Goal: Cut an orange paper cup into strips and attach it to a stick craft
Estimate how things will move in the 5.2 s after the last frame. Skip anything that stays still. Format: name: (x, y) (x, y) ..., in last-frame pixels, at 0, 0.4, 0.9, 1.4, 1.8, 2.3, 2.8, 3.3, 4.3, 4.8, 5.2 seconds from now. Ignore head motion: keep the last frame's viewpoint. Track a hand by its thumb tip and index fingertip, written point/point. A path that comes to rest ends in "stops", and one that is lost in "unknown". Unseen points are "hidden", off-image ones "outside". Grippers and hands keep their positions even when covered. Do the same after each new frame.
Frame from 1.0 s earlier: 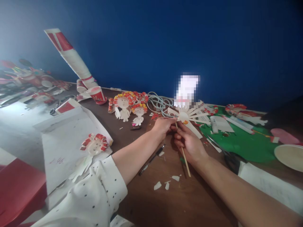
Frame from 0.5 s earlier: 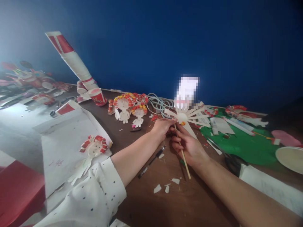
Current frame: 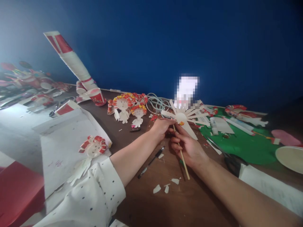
orange and white paper cup cut into strips: (182, 118) (182, 117) (184, 117) (184, 117) (186, 116) (188, 116) (190, 117) (194, 119) (195, 120) (194, 119) (194, 117)
thin wooden stick: (181, 153) (182, 152) (183, 151) (183, 152) (184, 152) (186, 149) (182, 152) (186, 149) stops
left hand: (178, 119)/(174, 121) (177, 119)/(174, 121) (177, 114)/(175, 121) (178, 119)/(173, 123) (179, 119)/(176, 122) (168, 114)/(168, 118) (171, 118)/(173, 120) (173, 119)/(174, 120) (175, 118)/(174, 120) stops
right hand: (174, 133)/(174, 122) (174, 132)/(173, 121) (176, 132)/(176, 121) (175, 132)/(175, 122) (177, 132)/(177, 122) (179, 132)/(181, 123) (176, 131)/(174, 129) (177, 129)/(175, 122) (176, 130)/(175, 123) (175, 131)/(173, 122) (175, 126)/(173, 121)

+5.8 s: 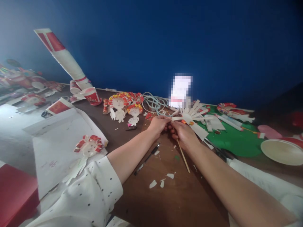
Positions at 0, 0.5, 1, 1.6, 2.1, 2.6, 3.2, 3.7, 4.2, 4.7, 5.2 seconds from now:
orange and white paper cup cut into strips: (188, 117) (192, 117) (194, 114) (192, 115) (169, 121) (174, 120) (181, 116) (177, 120) (176, 120) (180, 119) (184, 116)
thin wooden stick: (180, 148) (183, 148) (183, 151) (183, 152) (187, 156) (186, 152) (186, 151) (186, 153) (184, 152) (185, 150) (186, 149)
right hand: (169, 121)/(170, 125) (171, 121)/(171, 117) (171, 122)/(169, 117) (171, 125)/(167, 124) (172, 127)/(169, 132) (173, 128)/(174, 128) (175, 128)/(174, 120) (174, 126)/(175, 125) (171, 125)/(171, 125) (175, 122)/(176, 121) (178, 120)/(175, 120)

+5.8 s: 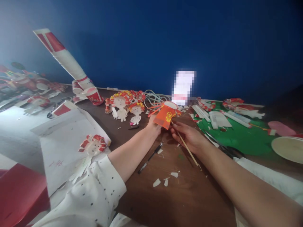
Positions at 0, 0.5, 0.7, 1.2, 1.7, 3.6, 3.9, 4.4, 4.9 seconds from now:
orange and white paper cup cut into strips: (167, 113) (178, 116) (190, 108) (187, 110) (181, 113) (177, 116) (187, 111) (186, 112) (184, 111)
thin wooden stick: (185, 144) (185, 144) (189, 144) (186, 146) (187, 145) (185, 146) (185, 146) (186, 146) (190, 149)
right hand: (173, 126)/(171, 121) (177, 117)/(177, 119) (189, 111)/(180, 117) (176, 119)/(172, 118) (176, 124)/(178, 118) (175, 125)/(175, 122) (178, 119)/(175, 119) (175, 124)/(175, 120) (176, 128)/(175, 119)

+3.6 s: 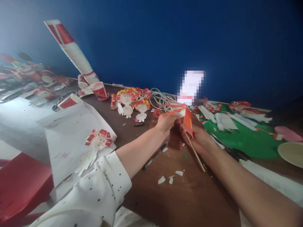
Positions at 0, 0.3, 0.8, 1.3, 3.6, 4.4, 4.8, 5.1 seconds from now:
orange and white paper cup cut into strips: (184, 115) (195, 111) (194, 111) (192, 111) (182, 115) (194, 112) stops
right hand: (181, 124)/(183, 121) (185, 118)/(182, 118) (182, 123)/(182, 119) (183, 127)/(182, 118) (180, 125)/(180, 120) (185, 116)/(183, 117) (184, 121)/(185, 119) (181, 123)/(184, 120)

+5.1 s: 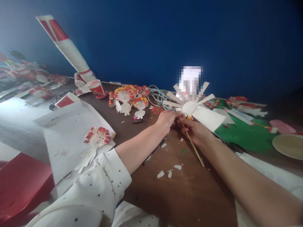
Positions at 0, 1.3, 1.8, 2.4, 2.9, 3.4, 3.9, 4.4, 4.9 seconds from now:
orange and white paper cup cut into strips: (191, 108) (195, 107) (190, 106) (184, 105) (187, 107) (183, 108) (184, 111) (192, 105) (196, 113)
thin wooden stick: (192, 143) (193, 141) (190, 139) (190, 141) (197, 136) (203, 140) (187, 144) (188, 133) (189, 139)
left hand: (182, 112)/(177, 114) (184, 112)/(183, 114) (181, 111)/(180, 113) (179, 109)/(177, 112) (176, 102)/(172, 111) (166, 107)/(168, 107) (166, 98)/(165, 99) (175, 105)/(177, 104) (181, 114)/(182, 113)
right hand: (179, 119)/(182, 116) (183, 118)/(185, 114) (180, 120)/(181, 115) (179, 119)/(178, 117) (186, 117)/(185, 114) (181, 123)/(179, 123) (178, 124)/(177, 122) (184, 117)/(182, 117) (180, 120)/(180, 119)

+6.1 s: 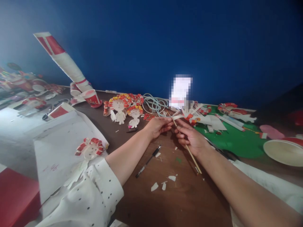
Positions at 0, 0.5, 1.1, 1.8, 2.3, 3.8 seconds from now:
orange and white paper cup cut into strips: (192, 116) (193, 117) (195, 119) (193, 120) (192, 120) (185, 121)
thin wooden stick: (187, 146) (188, 149) (187, 148) (188, 151) (187, 151) (187, 154)
right hand: (177, 128)/(175, 119) (176, 129)/(173, 122) (175, 129)/(174, 121) (175, 130)/(172, 123) (175, 130)/(171, 123) (173, 131)/(169, 124)

